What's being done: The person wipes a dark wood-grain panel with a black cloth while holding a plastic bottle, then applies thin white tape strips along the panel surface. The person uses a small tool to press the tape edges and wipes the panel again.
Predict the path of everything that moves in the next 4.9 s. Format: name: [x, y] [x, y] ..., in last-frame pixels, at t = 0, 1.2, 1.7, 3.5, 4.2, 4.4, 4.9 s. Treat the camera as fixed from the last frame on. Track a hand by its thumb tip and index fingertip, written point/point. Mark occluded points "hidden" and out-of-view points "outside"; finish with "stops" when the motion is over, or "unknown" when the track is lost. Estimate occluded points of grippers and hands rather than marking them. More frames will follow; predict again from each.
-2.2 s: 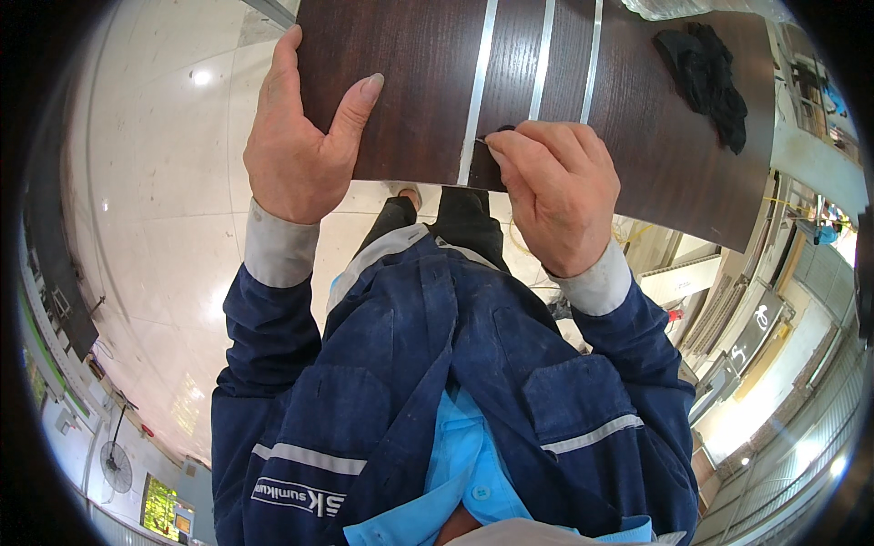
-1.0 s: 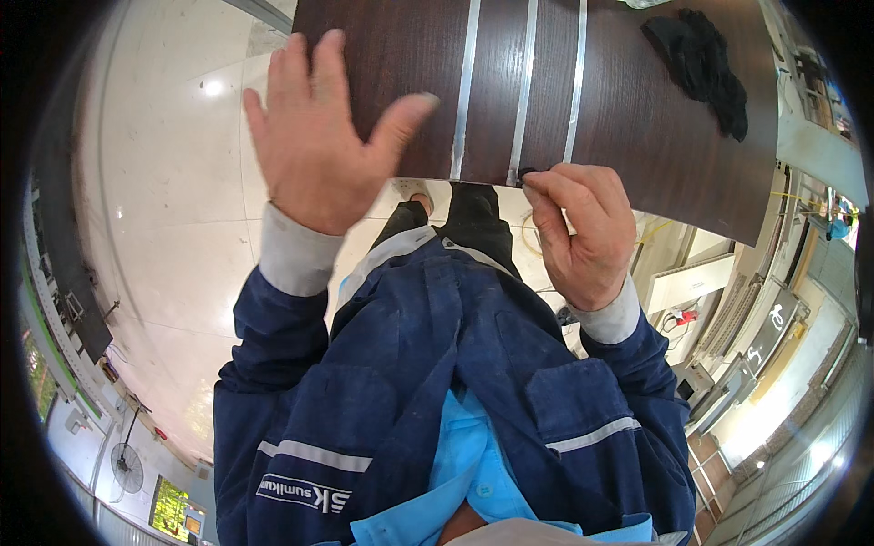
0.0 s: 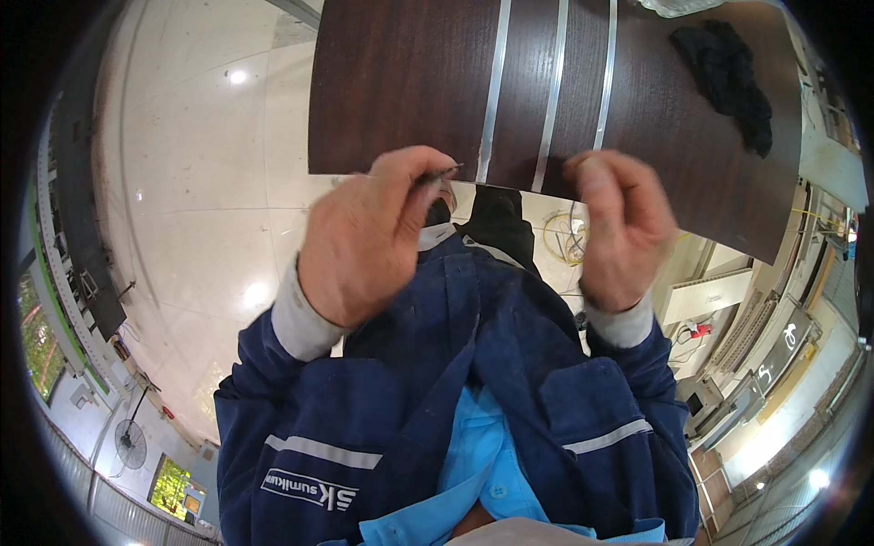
small dark metal scraper blade: [440, 175] [474, 144] [475, 138] [468, 146] [477, 150] [478, 145] [477, 152]
left hand: [424, 188]/[444, 151] [454, 139]/[460, 133] [451, 136]/[458, 131] [442, 146]/[453, 140] [454, 149]/[463, 141] stops
right hand: [587, 165]/[582, 156] [606, 137]/[613, 131] unknown

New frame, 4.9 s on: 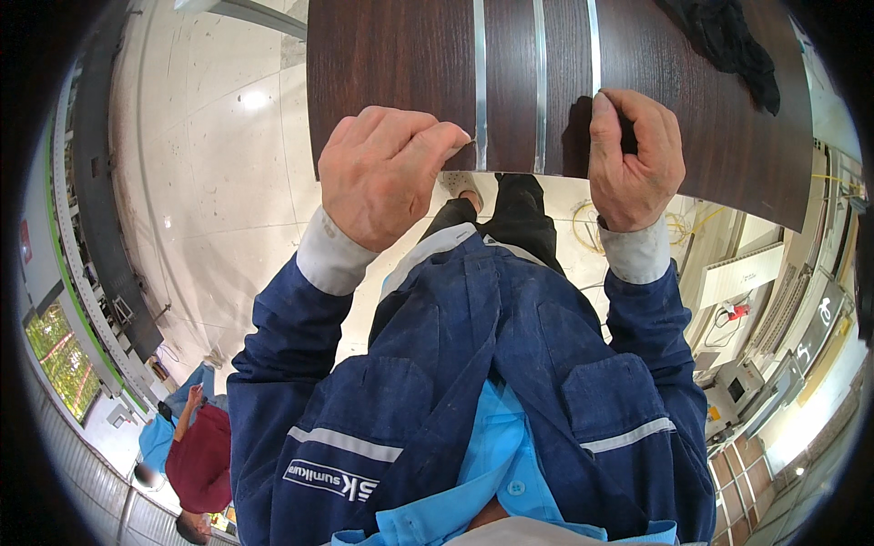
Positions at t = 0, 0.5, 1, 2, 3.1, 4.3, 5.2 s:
small dark metal scraper blade: [471, 141] [471, 138] [472, 139] [472, 144] [472, 137] [391, 97] [548, 214]
left hand: [446, 139]/[451, 135] [448, 139]/[453, 132] [434, 137]/[456, 131] [437, 139]/[456, 133] [440, 135]/[456, 129] [378, 108]/[378, 95] [487, 197]/[408, 83]
right hand: [597, 103]/[604, 96] [598, 101]/[604, 94] [598, 98]/[604, 89] [595, 97]/[603, 91] [597, 101]/[604, 91] [530, 144]/[547, 108] [533, 236]/[521, 214]

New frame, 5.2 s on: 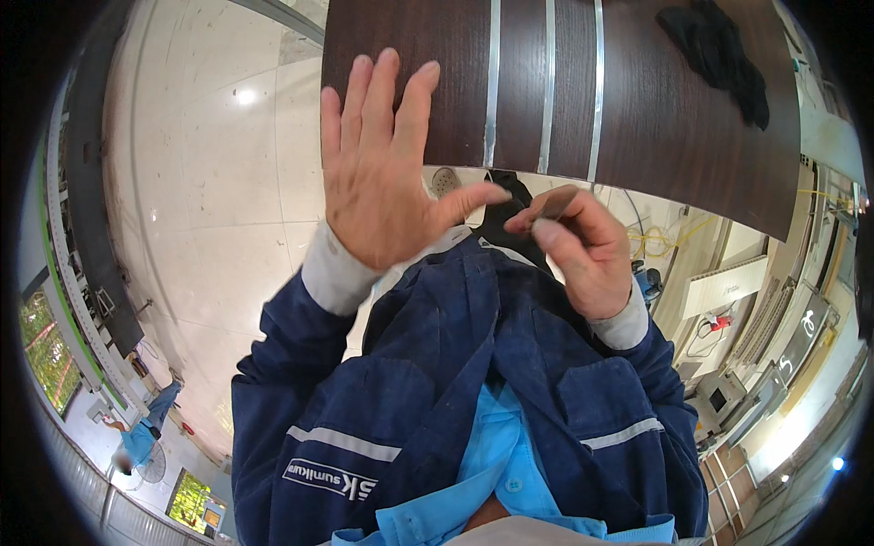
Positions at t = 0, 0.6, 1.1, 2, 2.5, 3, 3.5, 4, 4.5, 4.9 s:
small dark metal scraper blade: [554, 207] [599, 178] [619, 153] [522, 249] [449, 283] [449, 252] [425, 245] [475, 183] [481, 179] [483, 177]
left hand: [497, 189]/[433, 74] [483, 106]/[431, 21] [465, 120]/[411, 29] outside outside outside [336, 153]/[408, 204] [302, 114]/[303, 133] [293, 97]/[296, 111] [290, 97]/[297, 106]
right hand: [540, 227]/[529, 206] [608, 186]/[594, 166] [632, 130]/[605, 116] [558, 248]/[554, 228] [483, 288]/[481, 273] [486, 255]/[481, 237] [443, 239]/[461, 236] [466, 184]/[470, 194] [466, 182]/[477, 190] [467, 176]/[479, 185]

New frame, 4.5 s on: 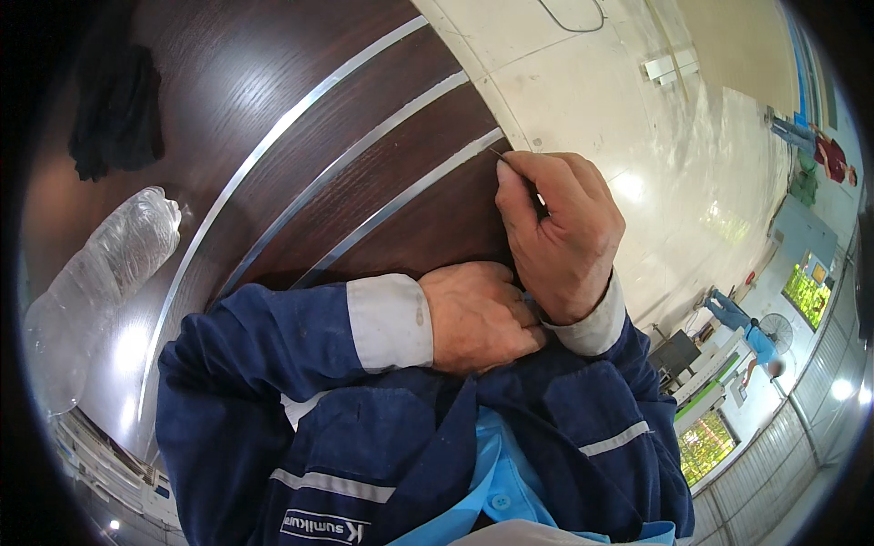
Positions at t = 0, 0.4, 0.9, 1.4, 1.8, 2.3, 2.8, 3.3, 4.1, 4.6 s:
small dark metal scraper blade: [500, 156] [496, 154] [500, 154] [488, 155] [492, 153] [492, 155] [493, 154] [490, 156] [488, 157] [483, 161]
right hand: [513, 168]/[516, 156] [506, 171]/[508, 155] [506, 170]/[511, 154] [492, 176]/[499, 164] [495, 174]/[504, 160] [498, 174]/[503, 158] [499, 170]/[504, 154] [495, 176]/[500, 163] [496, 175]/[501, 159] [489, 182]/[491, 165]

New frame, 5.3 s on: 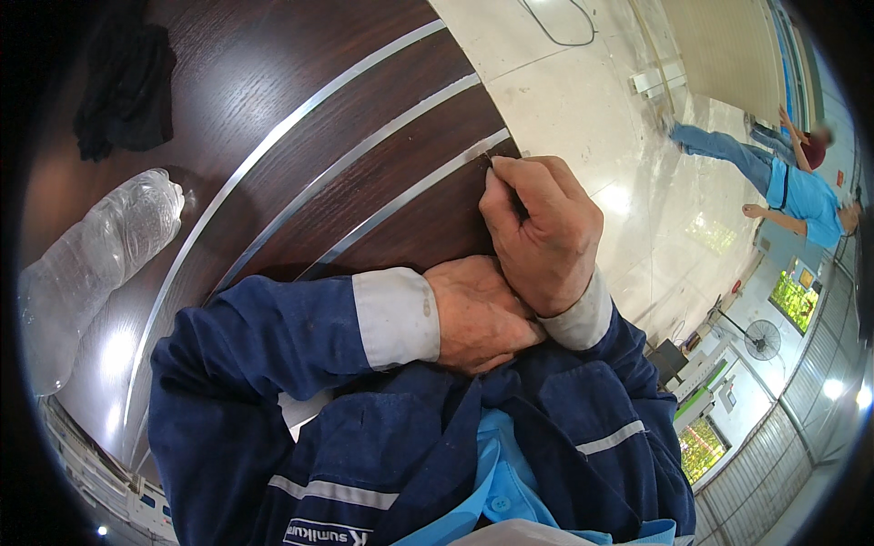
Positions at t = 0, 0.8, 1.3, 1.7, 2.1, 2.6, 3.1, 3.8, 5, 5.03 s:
small dark metal scraper blade: [489, 158] [473, 169] [502, 149] [492, 153] [470, 164] [497, 151] [508, 154] [514, 156] [550, 179] [571, 179]
left hand: [507, 347]/[521, 329] [501, 354]/[536, 335] [503, 345]/[512, 328] [508, 343]/[508, 330] [503, 346]/[524, 330] [502, 348]/[521, 331] [507, 348]/[517, 331] [505, 345]/[514, 328] [510, 354]/[539, 330] [509, 338]/[541, 305]
right hand: [494, 176]/[496, 162] [482, 190]/[482, 173] [505, 164]/[509, 153] [498, 170]/[503, 156] [481, 183]/[481, 168] [500, 169]/[506, 156] [510, 174]/[517, 158] [512, 175]/[518, 164] [539, 189]/[541, 179] [556, 187]/[557, 179]

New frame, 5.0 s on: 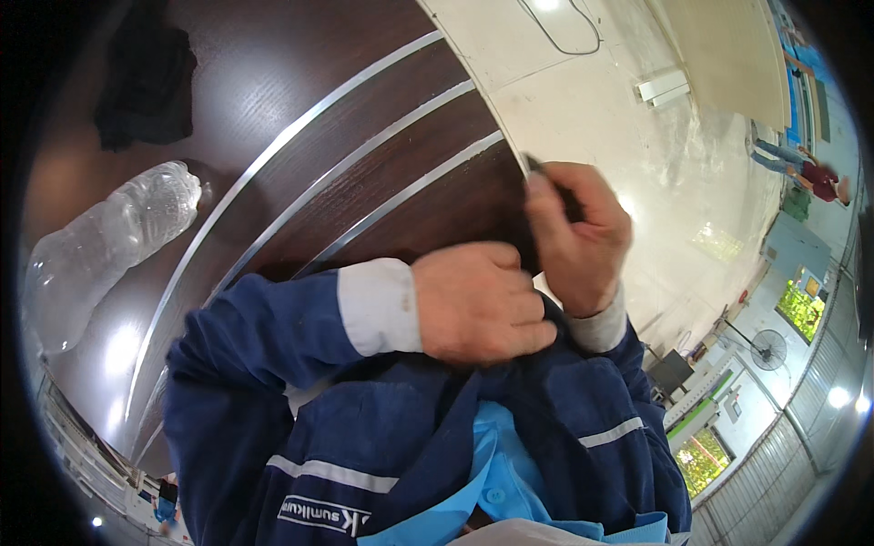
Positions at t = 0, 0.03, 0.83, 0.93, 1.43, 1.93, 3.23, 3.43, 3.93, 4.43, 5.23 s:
small dark metal scraper blade: [544, 175] [564, 175] [568, 188] [532, 192] [490, 223] [562, 211] [519, 184] [500, 156] [495, 149] stops
clear plastic bottle: [107, 242] [107, 242] [107, 242] [107, 242] [98, 226] [374, 206] [272, 209] [100, 210] [75, 190] stops
left hand: [508, 346]/[536, 322] [506, 329]/[537, 296] [481, 339]/[489, 301] [375, 331]/[363, 309] [157, 183]/[86, 181] [356, 259]/[323, 169] [259, 265]/[234, 165] [107, 212]/[75, 155] [119, 160]/[95, 156] [335, 266]/[278, 206] unknown
right hand: [533, 184]/[536, 174] [550, 182]/[551, 174] [550, 196]/[546, 188] [510, 202]/[507, 194] [488, 199]/[478, 196] [570, 178]/[553, 176] [514, 193]/[510, 180] [507, 175]/[511, 157] [500, 169]/[503, 153] stops

